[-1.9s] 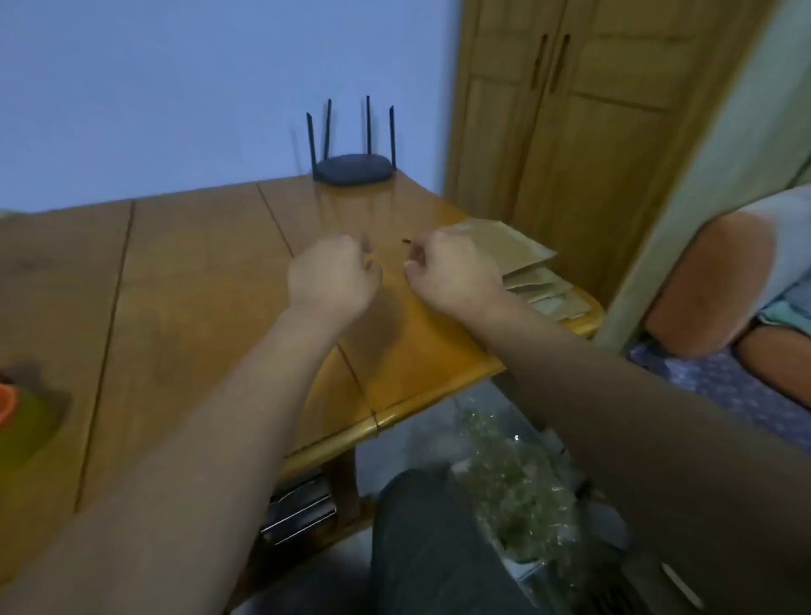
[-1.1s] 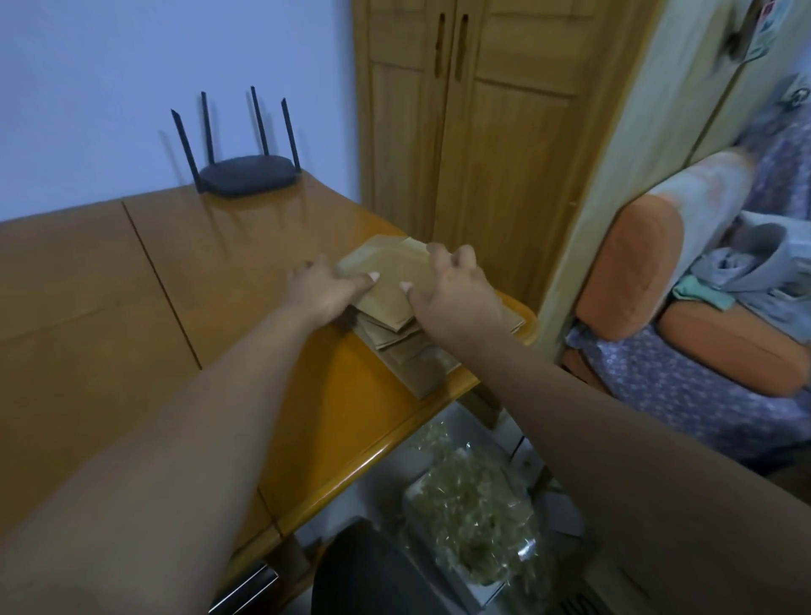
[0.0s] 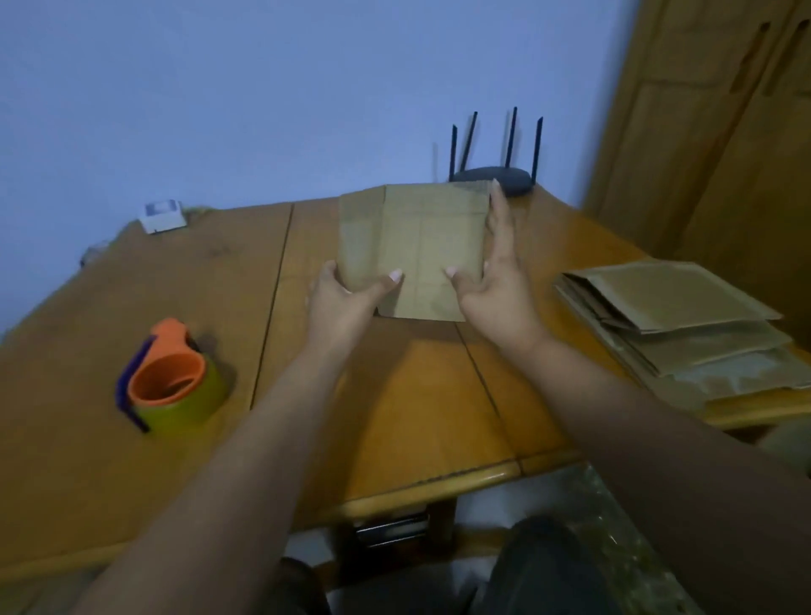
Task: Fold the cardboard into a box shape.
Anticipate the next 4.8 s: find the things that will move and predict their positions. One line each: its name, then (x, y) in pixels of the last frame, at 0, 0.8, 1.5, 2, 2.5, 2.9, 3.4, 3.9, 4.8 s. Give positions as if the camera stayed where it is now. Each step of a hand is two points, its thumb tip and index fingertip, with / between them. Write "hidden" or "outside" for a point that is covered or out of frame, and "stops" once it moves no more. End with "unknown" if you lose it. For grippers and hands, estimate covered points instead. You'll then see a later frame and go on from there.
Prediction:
small brown cardboard box: (418, 251) (292, 295) (302, 304) (321, 308) (320, 314) (323, 316) (317, 324) (315, 334) (296, 331)
left hand: (403, 264)/(353, 260) (303, 330)/(273, 305) (262, 312)/(248, 286) (274, 299)/(275, 280) (267, 281)/(306, 287) (267, 257)/(280, 250) (222, 263)/(266, 259) (234, 272)/(272, 276) (250, 282)/(249, 251)
right hand: (447, 269)/(495, 183) (323, 306)/(375, 248) (329, 313)/(353, 264) (393, 230)/(342, 251) (360, 248)/(341, 263) (362, 266)/(351, 258) (369, 255)/(343, 264) (347, 237)/(333, 263) (348, 277)/(332, 262)

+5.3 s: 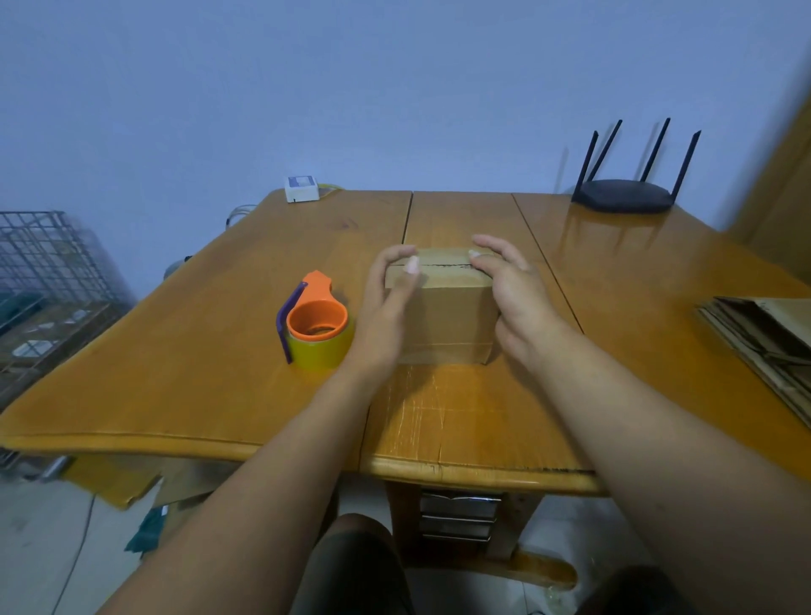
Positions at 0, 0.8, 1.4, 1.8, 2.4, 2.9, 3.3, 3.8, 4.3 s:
small brown cardboard box: (446, 307) (442, 309) (444, 305) (448, 301) (434, 278) stops
left hand: (413, 264)/(419, 254) (432, 302)/(422, 256) (435, 281)/(423, 249) (436, 269)/(431, 233) (357, 283)/(356, 270) (333, 297)/(323, 280) (423, 310)/(374, 250) (398, 309)/(373, 266) (332, 318)/(318, 301)
right hand: (473, 250)/(469, 233) (473, 248)/(456, 248) (470, 247)/(467, 246) (448, 288)/(474, 249) (452, 284)/(487, 262) (455, 287)/(498, 272) (436, 301)/(478, 277) (433, 323)/(479, 277) (425, 321)/(488, 289)

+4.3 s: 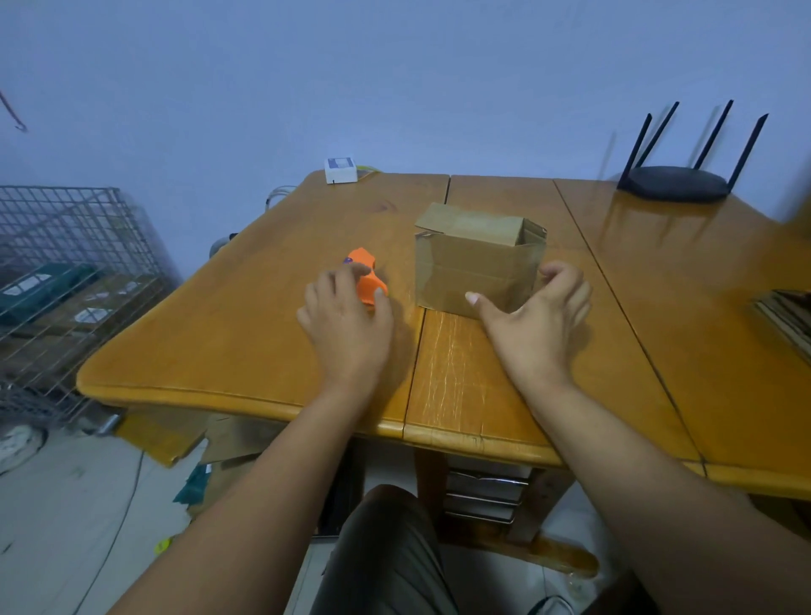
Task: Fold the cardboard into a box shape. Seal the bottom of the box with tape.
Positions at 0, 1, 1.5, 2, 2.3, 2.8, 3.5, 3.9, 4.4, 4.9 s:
small brown cardboard box: (478, 262) (478, 262) (478, 262) (478, 262) (478, 262) (477, 272) (496, 276) (454, 301) (462, 303) (463, 302)
orange and purple tape dispenser: (360, 289) (345, 285) (428, 281) (575, 294) (610, 310) (610, 305) (599, 308) (599, 308) (599, 308) (573, 298)
left hand: (379, 293)/(366, 276) (281, 262)/(312, 268) (355, 238)/(380, 239) (463, 244)/(467, 219) (512, 241)/(533, 200) (540, 277)/(529, 229) (511, 229)/(508, 214) (514, 249)/(498, 254) (543, 283)/(528, 235) (544, 277)/(519, 258)
right hand: (470, 300)/(535, 271) (346, 294)/(354, 294) (452, 302)/(455, 306) (581, 312)/(580, 319) (609, 326)/(604, 325) (599, 326)/(604, 328) (533, 224)/(523, 202) (503, 267)/(487, 243) (481, 303)/(506, 276) (570, 295)/(541, 284)

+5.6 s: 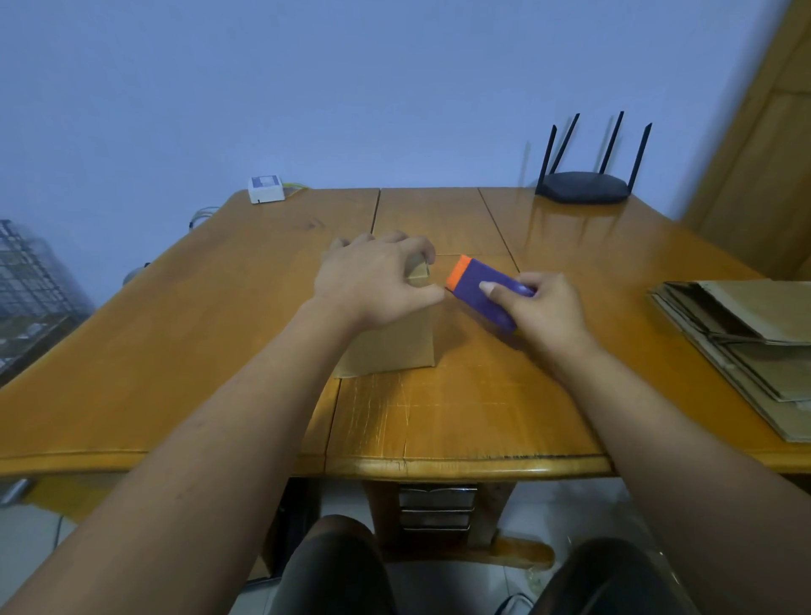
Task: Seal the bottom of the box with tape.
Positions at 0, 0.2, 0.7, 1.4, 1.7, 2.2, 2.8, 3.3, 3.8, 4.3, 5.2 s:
small brown cardboard box: (383, 320) (382, 316) (387, 315) (382, 315) (385, 317) (386, 317) (386, 317) (385, 317) (386, 309) (384, 298) (379, 311)
orange and purple tape dispenser: (492, 293) (509, 260) (500, 251) (497, 262) (506, 260) (519, 252) (516, 254) (518, 250) (510, 243) (511, 225) (477, 216)
left hand: (442, 284)/(431, 265) (439, 286)/(429, 258) (440, 289)/(419, 235) (446, 285)/(424, 238) (447, 291)/(421, 239) (447, 290)/(421, 234) (448, 291)/(413, 235) (450, 293)/(433, 238) (439, 283)/(436, 241) (411, 257)/(401, 217) (425, 303)/(391, 244)
right hand: (483, 284)/(504, 310) (516, 242)/(512, 258) (530, 230)/(505, 234) (510, 232)/(498, 241) (508, 226)/(504, 237) (519, 210)/(510, 225) (512, 215)/(510, 227) (521, 208)/(512, 221) (521, 199)/(508, 212) (525, 179)/(512, 195) (492, 169)/(477, 185)

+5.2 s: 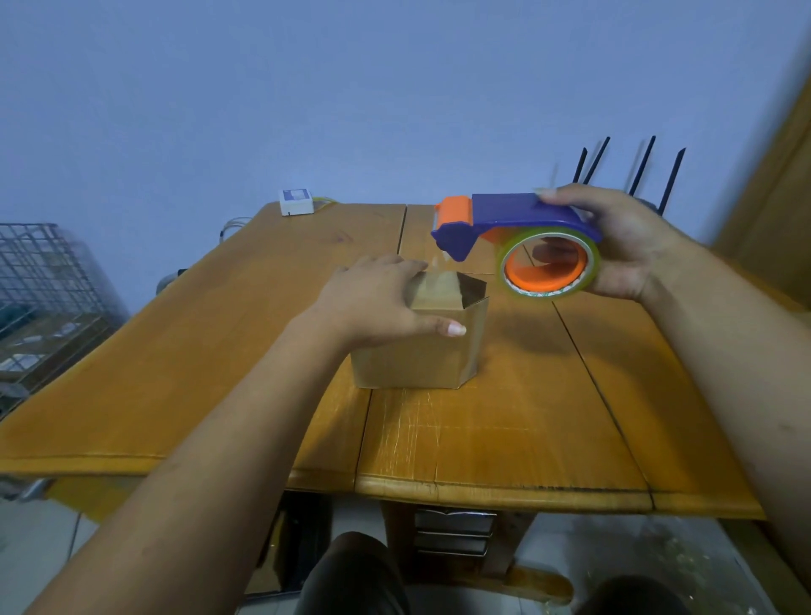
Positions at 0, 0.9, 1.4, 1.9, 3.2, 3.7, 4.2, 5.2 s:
orange and purple tape dispenser: (523, 241) (528, 241) (530, 241) (534, 249) (532, 247) (539, 247) (551, 277) (547, 276)
left hand: (462, 324)/(426, 263) (464, 330)/(447, 274) (494, 319)/(445, 269) (464, 295)/(458, 264) (486, 308)/(452, 239) (440, 260)/(459, 248) (450, 271)/(444, 261) (485, 327)/(452, 294)

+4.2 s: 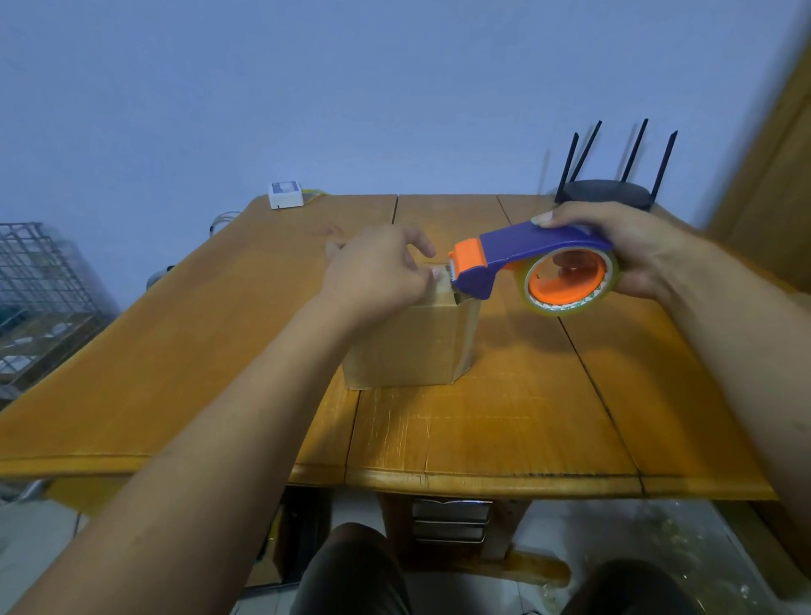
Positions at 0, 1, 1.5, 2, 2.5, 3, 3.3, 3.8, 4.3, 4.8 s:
small brown cardboard box: (408, 327) (410, 332) (407, 328) (409, 327) (407, 325) (446, 308) (435, 316) (414, 321) stops
orange and purple tape dispenser: (539, 264) (535, 262) (539, 273) (558, 267) (557, 252) (523, 220) (493, 237) (458, 246) (462, 243) (533, 250)
left hand: (437, 260)/(431, 250) (472, 315)/(440, 283) (474, 302)/(441, 287) (470, 294)/(442, 275) (467, 294)/(457, 274) (421, 265)/(422, 239) (398, 273)/(394, 248) (367, 290)/(367, 272) (366, 288)/(371, 286) (369, 288)/(370, 287)
right hand: (537, 221)/(532, 232) (532, 219)/(526, 229) (543, 235)/(535, 244) (566, 230)/(554, 235) (561, 212)/(553, 222) (526, 170)/(516, 185) (482, 189)/(489, 204) (437, 199)/(442, 214) (442, 200)/(445, 216) (517, 209)/(515, 222)

